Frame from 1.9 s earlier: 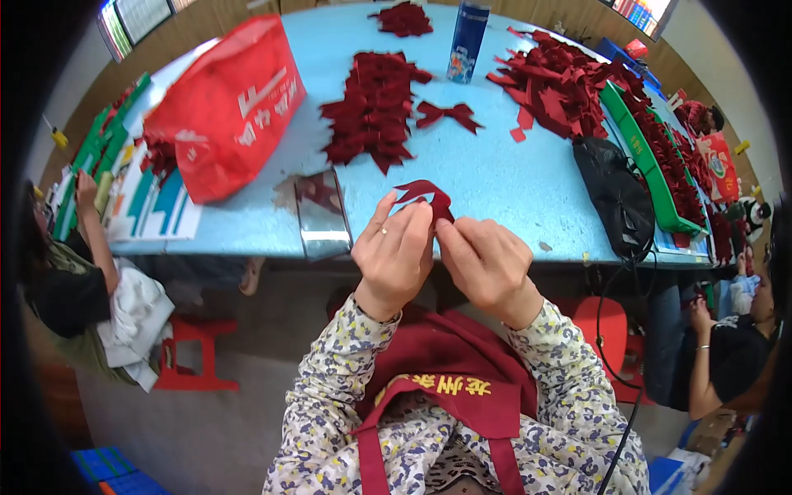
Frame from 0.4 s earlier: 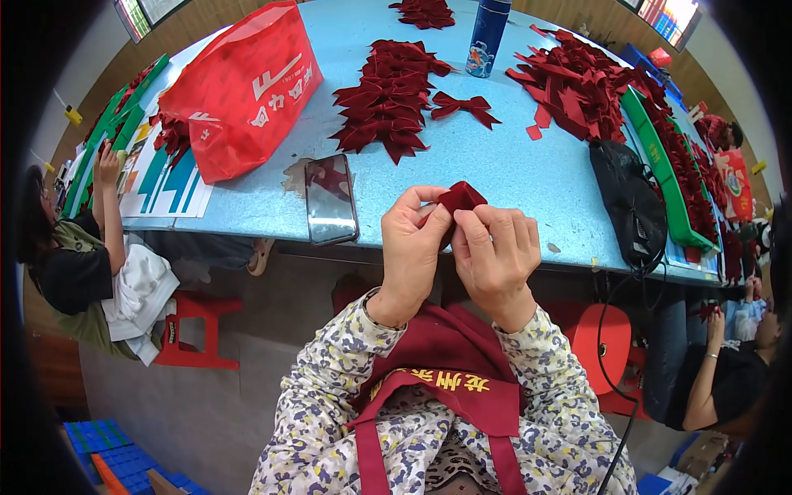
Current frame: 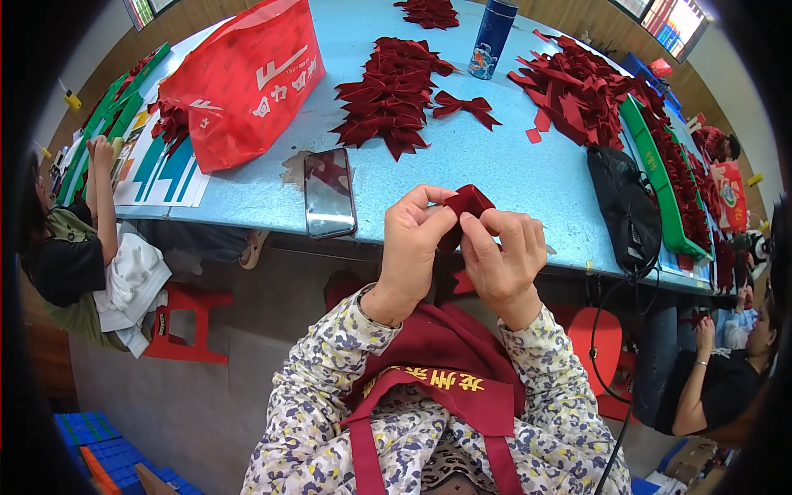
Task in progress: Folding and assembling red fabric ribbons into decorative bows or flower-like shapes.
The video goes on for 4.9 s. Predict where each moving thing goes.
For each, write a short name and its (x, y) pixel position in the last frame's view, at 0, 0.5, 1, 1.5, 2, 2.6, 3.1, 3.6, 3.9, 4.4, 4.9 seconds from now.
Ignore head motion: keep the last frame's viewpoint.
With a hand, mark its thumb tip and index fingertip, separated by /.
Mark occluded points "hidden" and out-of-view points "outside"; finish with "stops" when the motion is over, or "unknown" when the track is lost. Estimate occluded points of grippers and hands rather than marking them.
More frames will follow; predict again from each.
dark red velvet ribbon: (463, 207) (475, 209) (495, 201) (513, 201) (514, 208) (502, 208) (492, 214) (501, 218) stops
left hand: (450, 208)/(456, 198) (458, 207)/(472, 198) (486, 196)/(487, 188) (506, 175)/(507, 169) (496, 176)/(500, 173) (486, 182)/(489, 177) (478, 189)/(483, 185) (484, 191)/(490, 186) (483, 189)/(489, 185) (483, 186)/(487, 185) (482, 183)/(486, 182)
right hand: (476, 228)/(468, 212) (489, 234)/(481, 217) (500, 233)/(502, 215) (533, 224)/(532, 212) (517, 245)/(512, 237) (510, 246)/(505, 238) (495, 255)/(498, 252) (500, 263)/(501, 255) (496, 269)/(492, 255) (503, 276)/(513, 251) (502, 266)/(526, 255)

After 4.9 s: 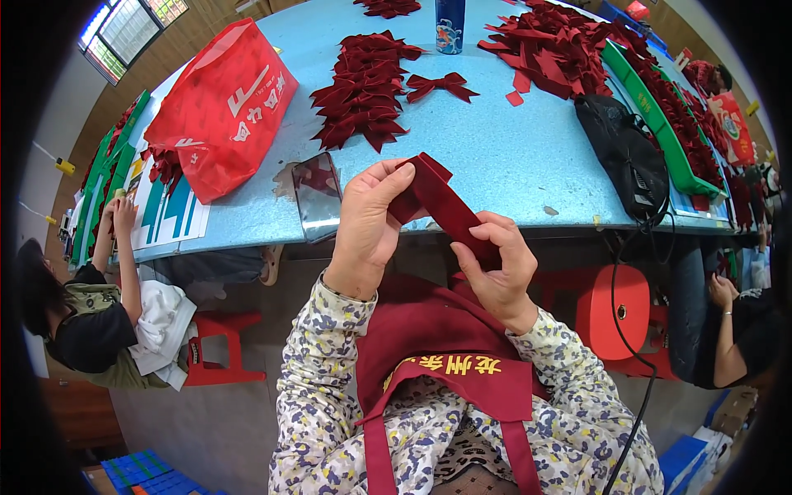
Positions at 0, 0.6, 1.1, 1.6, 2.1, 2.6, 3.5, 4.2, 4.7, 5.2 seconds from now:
dark red velvet ribbon: (439, 199) (433, 196) (428, 207) (434, 209) (435, 209) (428, 211) (431, 218) (447, 220) (487, 245) (511, 264)
left hand: (407, 164)/(415, 162) (406, 171)/(412, 168) (403, 180)/(413, 181) (411, 185)/(421, 186) (410, 185)/(420, 185) (406, 185)/(416, 184) (415, 195)/(421, 190) (429, 194)/(436, 193) (471, 228)/(479, 228) (499, 290)/(499, 272)
right hand: (456, 246)/(476, 230) (477, 233)/(478, 234) (471, 250)/(465, 251) (447, 264)/(456, 255) (440, 252)/(430, 231) (434, 261)/(428, 240) (436, 266)/(445, 261) (439, 260)/(445, 251) (454, 251)/(459, 236) (495, 243)/(498, 232)

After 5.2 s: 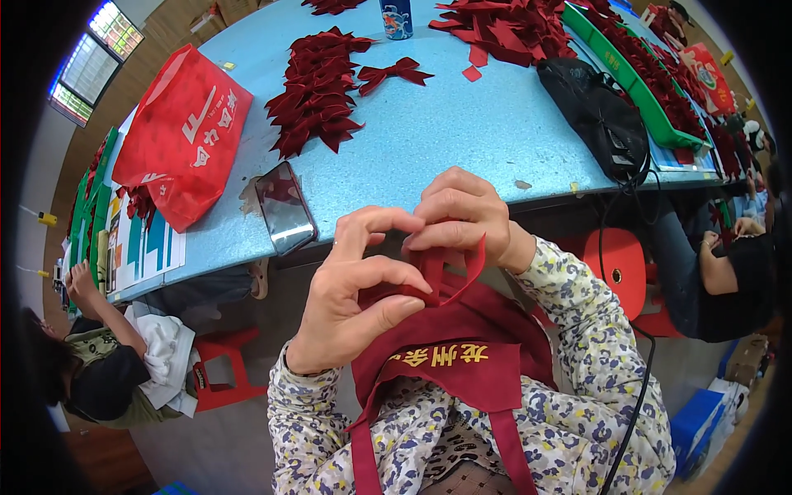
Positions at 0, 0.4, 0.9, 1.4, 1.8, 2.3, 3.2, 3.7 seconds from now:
dark red velvet ribbon: (436, 275) (439, 276) (420, 271) (415, 283) (404, 307) (389, 313) (400, 297) (396, 290)
left hand: (419, 309)/(418, 287) (413, 294)/(411, 280) (397, 273)/(401, 266) (396, 284)/(398, 284) (385, 305)/(387, 305) (379, 307)/(381, 307) (395, 305)/(395, 298) (392, 305)/(393, 303)
right hand: (420, 249)/(413, 239) (431, 250)/(417, 241) (411, 254)/(394, 241) (419, 272)/(394, 262) (414, 297)/(405, 299) (385, 299)/(389, 295) (399, 285)/(397, 275) (398, 276)/(392, 265)

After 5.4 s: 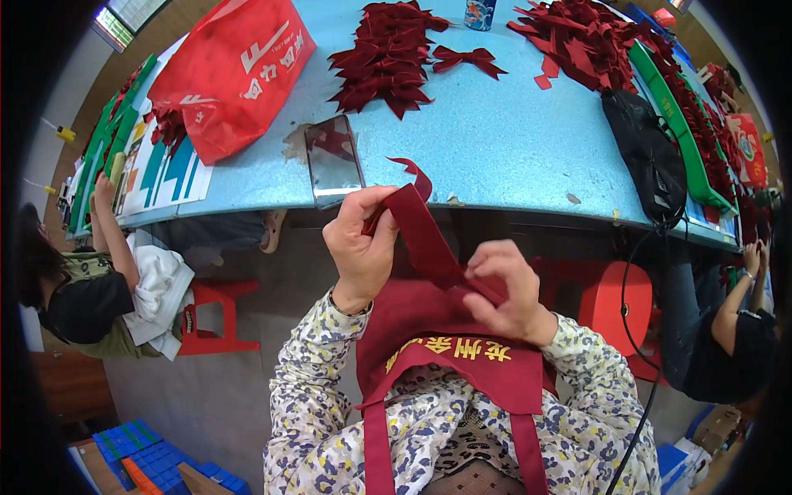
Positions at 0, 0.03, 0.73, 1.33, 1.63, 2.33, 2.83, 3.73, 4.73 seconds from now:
dark red velvet ribbon: (421, 233) (425, 231) (479, 201) (462, 200) (464, 206) (464, 204) (470, 197) (518, 203) (493, 218)
left hand: (398, 205)/(394, 189) (403, 204)/(399, 187) (449, 185)/(450, 165) (444, 182)/(443, 178) (448, 186)/(447, 184) (444, 196)/(454, 188) (455, 191)/(460, 183) (510, 196)/(506, 177) (490, 214)/(477, 196)
right hand: (459, 299)/(467, 270) (465, 290)/(474, 259) (474, 240)/(473, 229) (458, 239)/(461, 235) (462, 239)/(463, 237) (461, 225)/(470, 227) (464, 219)/(474, 217) (541, 201)/(534, 178) (500, 219)/(490, 206)

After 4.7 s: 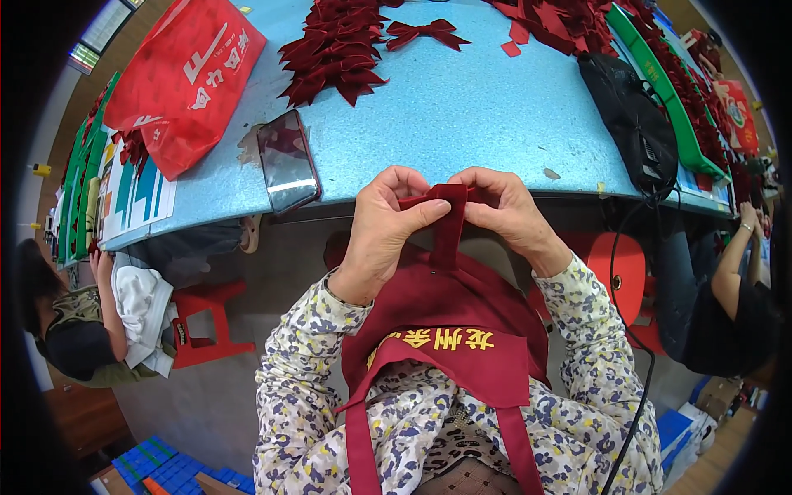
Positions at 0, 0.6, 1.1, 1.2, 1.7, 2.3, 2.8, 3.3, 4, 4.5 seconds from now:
dark red velvet ribbon: (450, 210) (434, 225) (434, 221) (433, 222) (435, 220) (436, 222) (435, 222) (416, 207) (409, 210) (405, 212)
left hand: (445, 207)/(429, 186) (431, 219)/(413, 205) (431, 214)/(416, 198) (431, 213)/(418, 196) (428, 216)/(420, 202) (421, 221)/(422, 201) (422, 223)/(425, 197) (410, 214)/(415, 185) (402, 215)/(410, 191) (402, 217)/(407, 199)
right hand: (460, 211)/(447, 195) (444, 221)/(426, 202) (444, 217)/(426, 193) (446, 211)/(428, 189) (438, 209)/(429, 198) (435, 214)/(429, 193) (432, 217)/(433, 193) (426, 221)/(423, 205) (422, 227)/(413, 211) (422, 217)/(414, 209)

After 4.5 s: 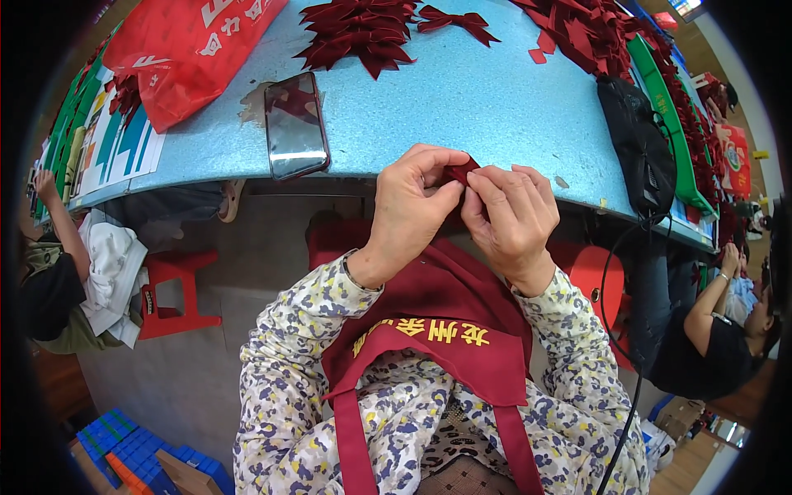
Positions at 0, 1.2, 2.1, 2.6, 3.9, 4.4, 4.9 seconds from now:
dark red velvet ribbon: (460, 176) (496, 151) (466, 167) (455, 160) (448, 154) (449, 149) (436, 154)
left hand: (454, 182)/(464, 163) (468, 139)/(482, 116) (434, 144)/(445, 125) (423, 146)/(435, 127) (427, 144)/(441, 121) (426, 142)/(437, 119) (413, 142)/(421, 117)
right hand: (477, 185)/(476, 173) (519, 186)/(539, 156) (487, 220)/(481, 187) (481, 207)/(476, 185) (455, 204)/(454, 191) (456, 197)/(459, 178) (471, 205)/(468, 191)

